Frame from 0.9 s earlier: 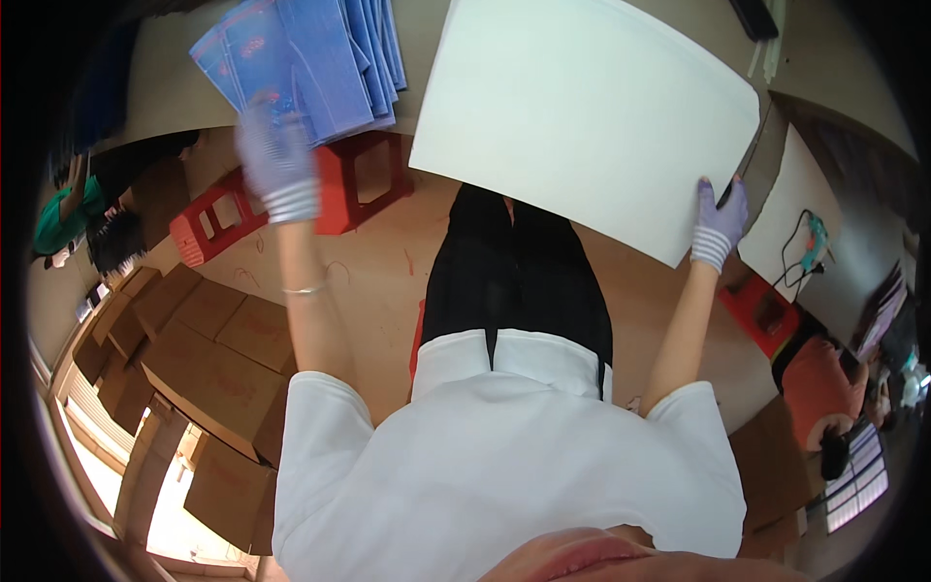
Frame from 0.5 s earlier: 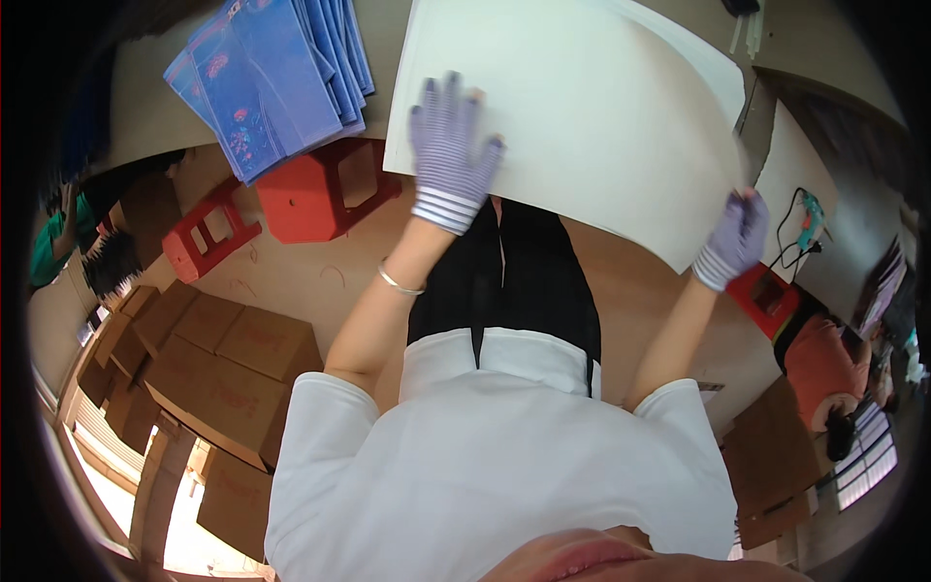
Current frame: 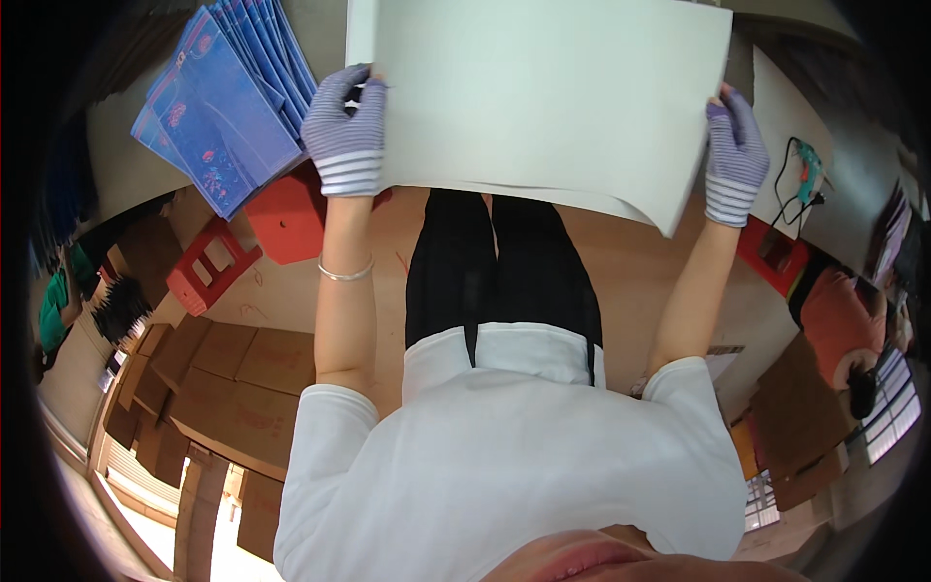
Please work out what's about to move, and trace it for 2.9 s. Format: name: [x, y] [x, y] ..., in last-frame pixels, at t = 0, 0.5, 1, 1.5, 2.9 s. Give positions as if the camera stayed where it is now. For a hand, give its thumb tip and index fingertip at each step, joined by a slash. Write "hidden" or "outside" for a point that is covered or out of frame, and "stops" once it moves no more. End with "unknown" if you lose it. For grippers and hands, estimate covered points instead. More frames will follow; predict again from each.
left hand: [383, 78]/[371, 67] [529, 104]/[527, 40] [530, 95]/[535, 42] [528, 99]/[534, 44] [461, 239]/[471, 202]
right hand: [716, 105]/[720, 89] [589, 92]/[629, 48] [574, 92]/[606, 50] [568, 92]/[595, 49] [549, 249]/[541, 213]

